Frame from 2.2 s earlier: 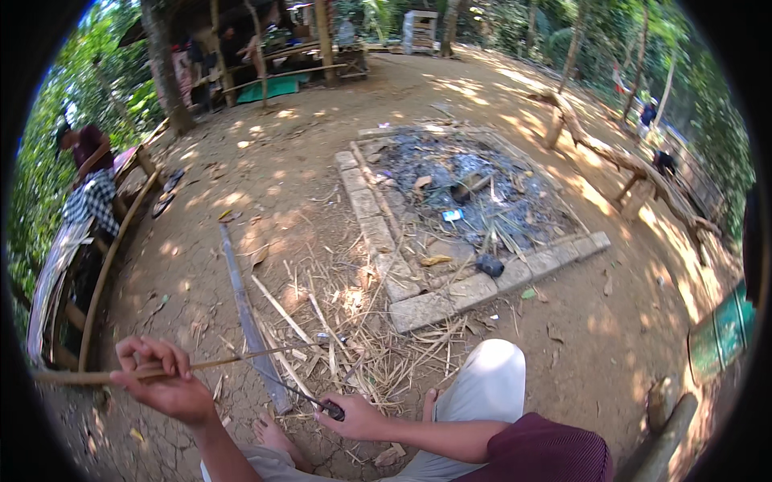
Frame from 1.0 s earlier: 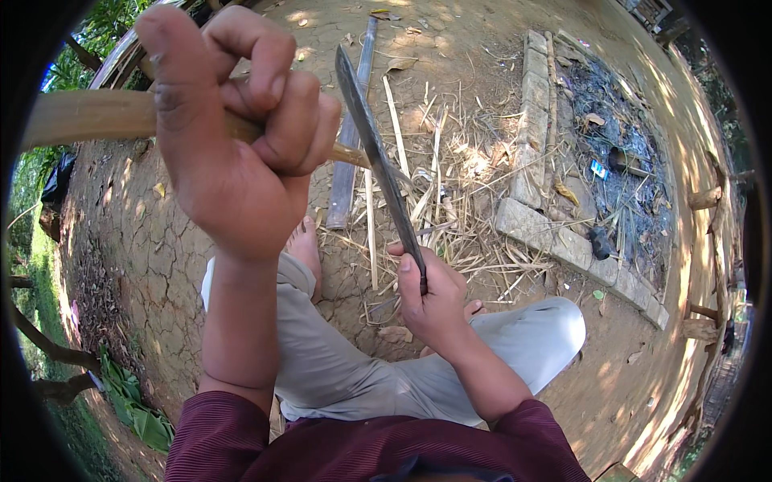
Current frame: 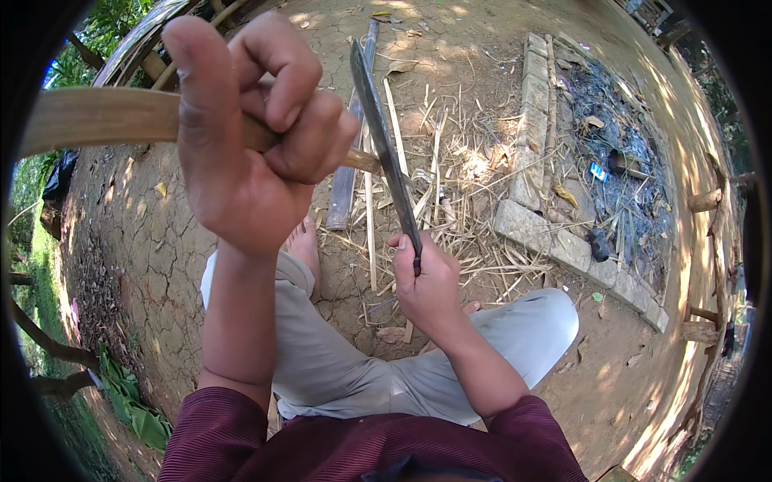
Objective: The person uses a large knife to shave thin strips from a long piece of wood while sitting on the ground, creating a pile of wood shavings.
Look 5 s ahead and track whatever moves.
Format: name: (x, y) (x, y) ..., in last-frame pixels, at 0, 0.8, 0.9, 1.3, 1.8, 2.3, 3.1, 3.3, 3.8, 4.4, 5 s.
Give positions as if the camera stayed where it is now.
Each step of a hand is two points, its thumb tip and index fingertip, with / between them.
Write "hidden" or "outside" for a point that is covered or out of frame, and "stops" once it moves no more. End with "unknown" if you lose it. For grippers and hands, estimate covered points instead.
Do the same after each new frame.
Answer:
large knife with red handle: (392, 169) (423, 169) (414, 172) (345, 184) (380, 173) (401, 175) (384, 173) (396, 170) (419, 192) (443, 219) (428, 195)
long bamboo strip: (259, 135) (266, 138) (262, 144) (360, 166) (410, 180) (422, 180) (411, 147) (438, 169) (461, 190) (323, 139) (359, 188)
left hand: (144, 59)/(281, 105) (154, 57)/(264, 113) (158, 57)/(269, 123) (183, 63)/(210, 116) (243, 5)/(283, 86) (356, 9)/(348, 85) outside/(314, 44) outside/(332, 69) (406, 17)/(360, 96) (350, 34)/(393, 138) (391, 51)/(422, 154)
right hand: (400, 245)/(392, 245) (416, 239)/(405, 246) (405, 248)/(397, 248) (371, 250)/(377, 244) (383, 231)/(388, 240) (387, 236)/(387, 240) (379, 240)/(385, 234) (386, 261)/(398, 224) (401, 263)/(425, 220) (432, 256)/(430, 249) (432, 270)/(425, 270)

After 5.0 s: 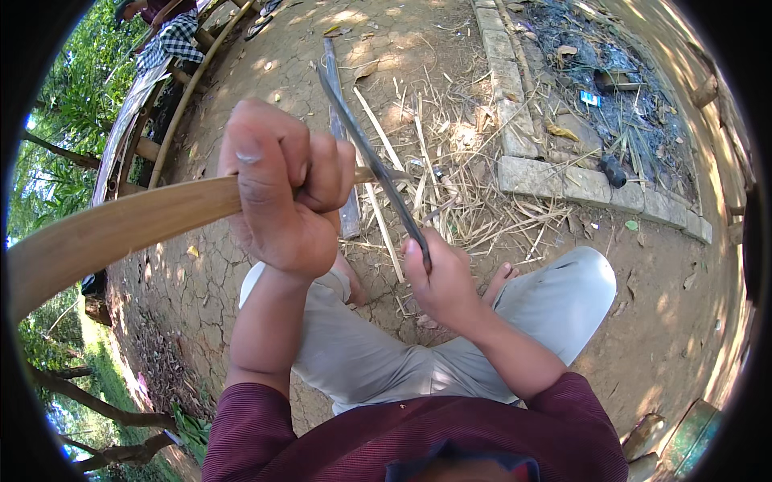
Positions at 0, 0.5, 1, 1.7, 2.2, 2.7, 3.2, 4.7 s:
large knife with red handle: (384, 178) (421, 183) (385, 159) (357, 193) (400, 197) (408, 184) (360, 178) (380, 180)
long bamboo strip: (223, 196) (195, 188) (234, 186) (232, 188) (240, 186) (230, 171) (267, 165) (257, 179)
left hand: (200, 129)/(265, 160) (186, 135)/(248, 162) (167, 149)/(226, 172) (179, 144)/(222, 172) (180, 149)/(220, 172) (87, 173)/(155, 160) (131, 141)/(200, 127) (121, 178)/(195, 160)
right hand: (408, 243)/(406, 245) (424, 227)/(425, 240) (408, 237)/(407, 250) (397, 250)/(405, 260) (411, 234)/(417, 248) (413, 230)/(411, 242) (391, 248)/(395, 246) (395, 229)/(405, 236)

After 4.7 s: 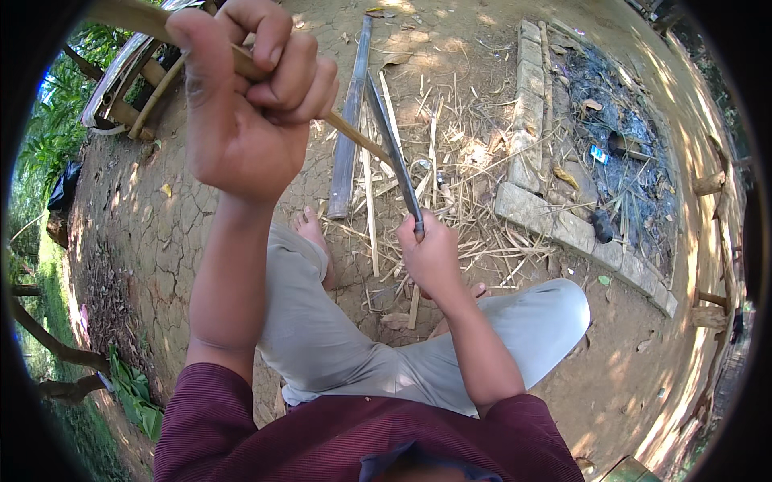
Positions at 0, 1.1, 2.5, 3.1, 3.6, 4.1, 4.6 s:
large knife with red handle: (399, 169) (414, 189) (383, 164) (402, 175) (417, 168) (404, 174) (416, 170)
long bamboo strip: (330, 118) (316, 111) (256, 141) (287, 142) (294, 135) (294, 153) (305, 169)
left hand: (148, 48)/(256, 65) (203, 9)/(226, 74) (168, 65)/(229, 66) (233, 52)/(300, 86) (244, 48)/(303, 77) (257, 80)/(306, 105) (241, 101)/(295, 118)
right hand: (401, 222)/(408, 231) (411, 224)/(416, 237) (390, 243)/(384, 244) (401, 252)/(401, 254) (405, 259)/(408, 263) (403, 252)/(408, 250) (406, 246)/(410, 252)

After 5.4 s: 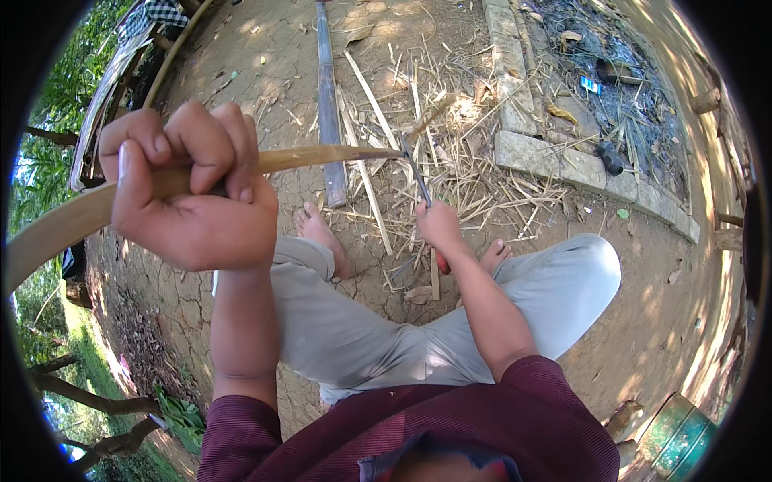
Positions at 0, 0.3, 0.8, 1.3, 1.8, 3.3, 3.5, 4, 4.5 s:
large knife with red handle: (420, 181) (350, 167) (342, 155) (363, 170) (340, 167) (410, 188) (410, 190) (395, 194) (332, 162)
long bamboo strip: (265, 161) (257, 159) (267, 161) (277, 151) (207, 168) (198, 196) (179, 203) (242, 116) (226, 132)
left hand: (119, 161)/(162, 154) (102, 170)/(154, 149) (65, 277)/(163, 171) (69, 244)/(171, 146) (75, 269)/(182, 155) unknown
right hand: (414, 207)/(419, 217) (372, 214)/(378, 219) (384, 236)/(381, 241) (382, 233)/(389, 236) (382, 251)/(390, 247) (412, 207)/(416, 225) (409, 209)/(410, 229) (397, 232)/(403, 238) (353, 235)/(360, 230)

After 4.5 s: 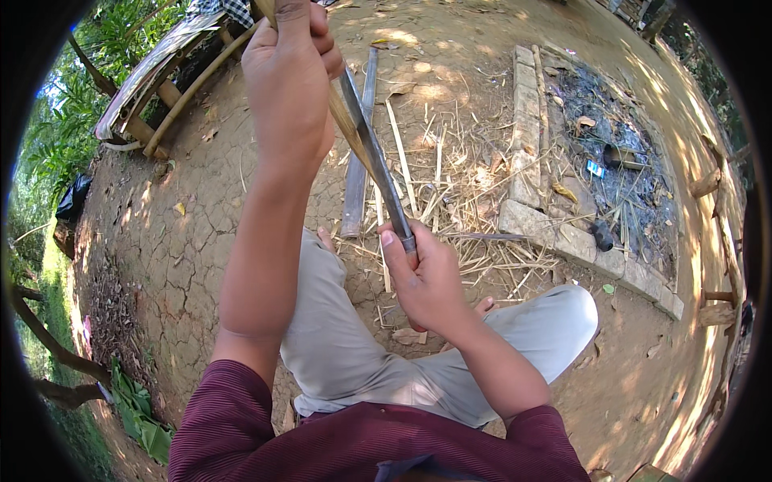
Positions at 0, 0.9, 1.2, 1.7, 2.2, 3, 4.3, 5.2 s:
large knife with red handle: (384, 178) (394, 188) (374, 196) (431, 156) (437, 167) (417, 171) (399, 183) (394, 172)
long bamboo strip: (341, 114) (330, 63) (271, 106) (337, 123) (352, 143) (359, 121) (359, 121) (356, 97)
left hand: outside/(313, 28) outside/(342, 3) unknown
right hand: (385, 241)/(389, 242) (396, 251)/(390, 255) (383, 255)/(381, 259) (413, 252)/(403, 248) (404, 248)/(394, 260) (413, 250)/(414, 256) (400, 242)/(407, 247) (404, 246)/(411, 253)

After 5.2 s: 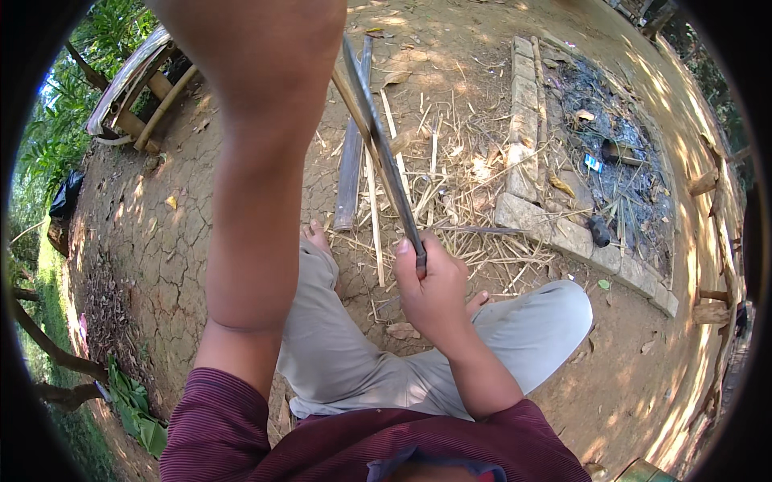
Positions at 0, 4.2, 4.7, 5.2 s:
large knife with red handle: (390, 169) (383, 211) (356, 209) (389, 189)
right hand: (400, 246)/(406, 253) (371, 241)/(381, 258) (367, 253)/(372, 258) (386, 237)/(386, 249)

